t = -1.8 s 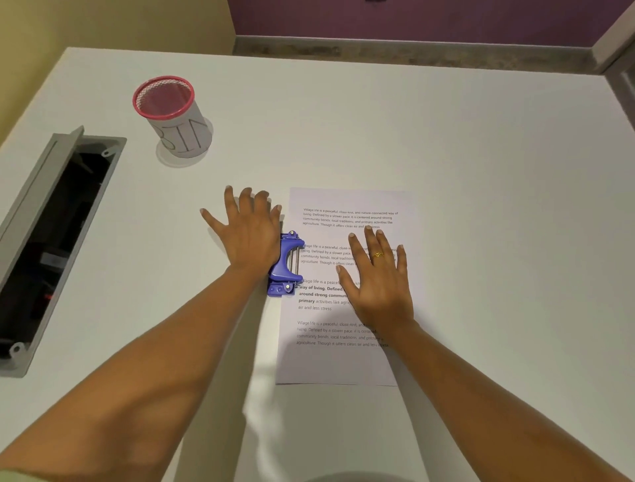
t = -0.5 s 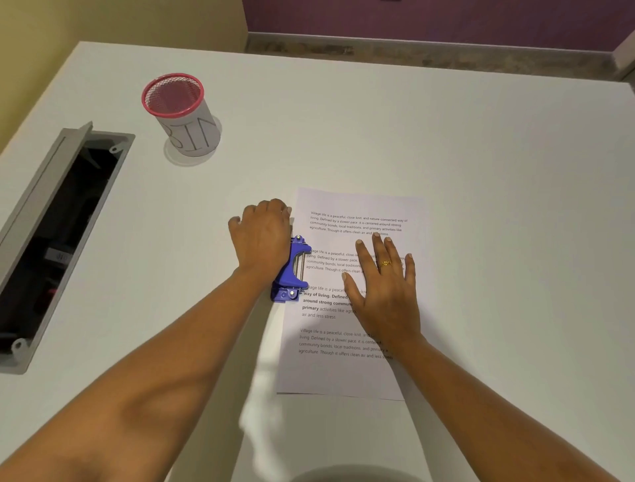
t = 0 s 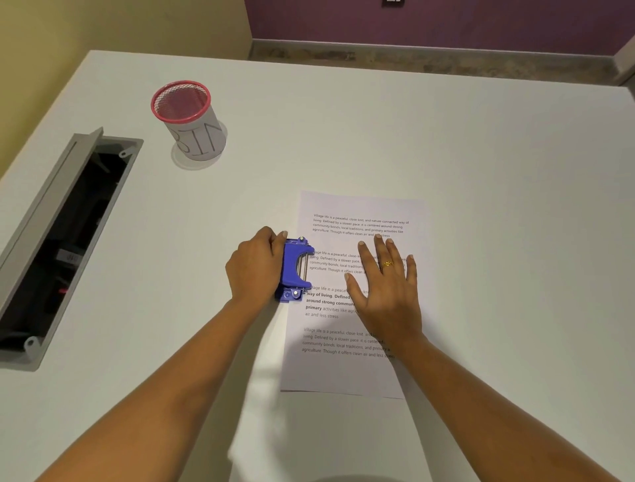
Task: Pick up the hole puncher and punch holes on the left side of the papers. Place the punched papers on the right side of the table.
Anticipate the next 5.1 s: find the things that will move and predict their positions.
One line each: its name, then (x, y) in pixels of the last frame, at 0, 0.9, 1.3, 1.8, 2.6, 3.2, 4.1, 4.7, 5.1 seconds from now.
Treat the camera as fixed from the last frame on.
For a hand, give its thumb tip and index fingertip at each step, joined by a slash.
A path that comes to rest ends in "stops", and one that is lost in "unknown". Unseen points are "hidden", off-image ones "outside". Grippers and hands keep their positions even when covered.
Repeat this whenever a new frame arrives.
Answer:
blue hole puncher: (294, 268) (191, 261) (174, 260) stops
printed white papers: (355, 289) (355, 289) (355, 289) (359, 287) (366, 284) (410, 312) (395, 313) (443, 265) (547, 214)
left hand: (279, 229)/(271, 249) (185, 235)/(171, 231) (307, 258)/(293, 248) (314, 259)/(308, 265) (314, 276)/(320, 263) (283, 320)/(299, 290) (276, 364)/(281, 352) (352, 322)/(348, 307) (472, 263)/(466, 253)
right hand: (354, 271)/(367, 246) (352, 273)/(365, 246) (351, 274)/(365, 245) (351, 274)/(365, 244) (415, 293)/(444, 273) (514, 357)/(513, 352) (450, 401)/(449, 376) (524, 350)/(521, 335) outside/(622, 272)

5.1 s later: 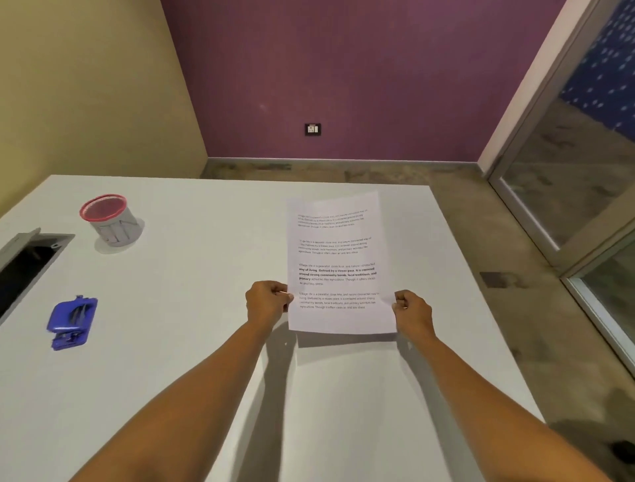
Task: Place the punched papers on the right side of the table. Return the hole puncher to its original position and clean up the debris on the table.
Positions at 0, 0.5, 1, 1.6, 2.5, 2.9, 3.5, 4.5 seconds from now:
blue hole puncher: (72, 321) (72, 321) (72, 321) (72, 321) (72, 321) (72, 321) (151, 305) (94, 308)
printed white papers: (338, 264) (392, 242) (403, 226) (407, 221) stops
left hand: (289, 300)/(287, 294) (362, 257)/(359, 254) (372, 236)/(370, 235) (359, 270)/(355, 269) (148, 368)/(151, 356) (30, 319)/(30, 314) (141, 301)/(141, 301) (73, 310)/(76, 309)
right hand: (401, 305)/(395, 299) (447, 262)/(445, 255) (453, 246)/(454, 239) (442, 283)/(452, 271) (247, 347)/(269, 321) (207, 337)/(238, 316) stops

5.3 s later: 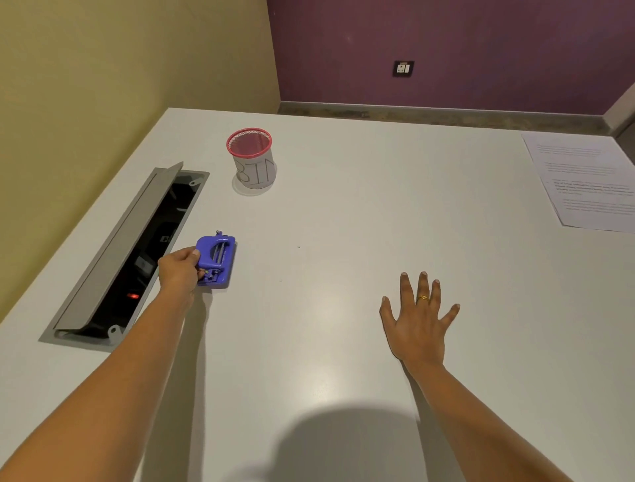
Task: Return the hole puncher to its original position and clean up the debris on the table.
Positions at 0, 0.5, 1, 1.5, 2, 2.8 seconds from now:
left hand: (196, 252)/(198, 249) (235, 261)/(229, 245) (257, 270)/(250, 251) (255, 271)/(249, 253) (254, 272)/(250, 255) (253, 272)/(251, 261)
right hand: (386, 300)/(406, 278) (385, 301)/(400, 281) (310, 258)/(312, 235) (279, 287)/(270, 268) (301, 322)/(286, 305) (257, 141)/(247, 143)

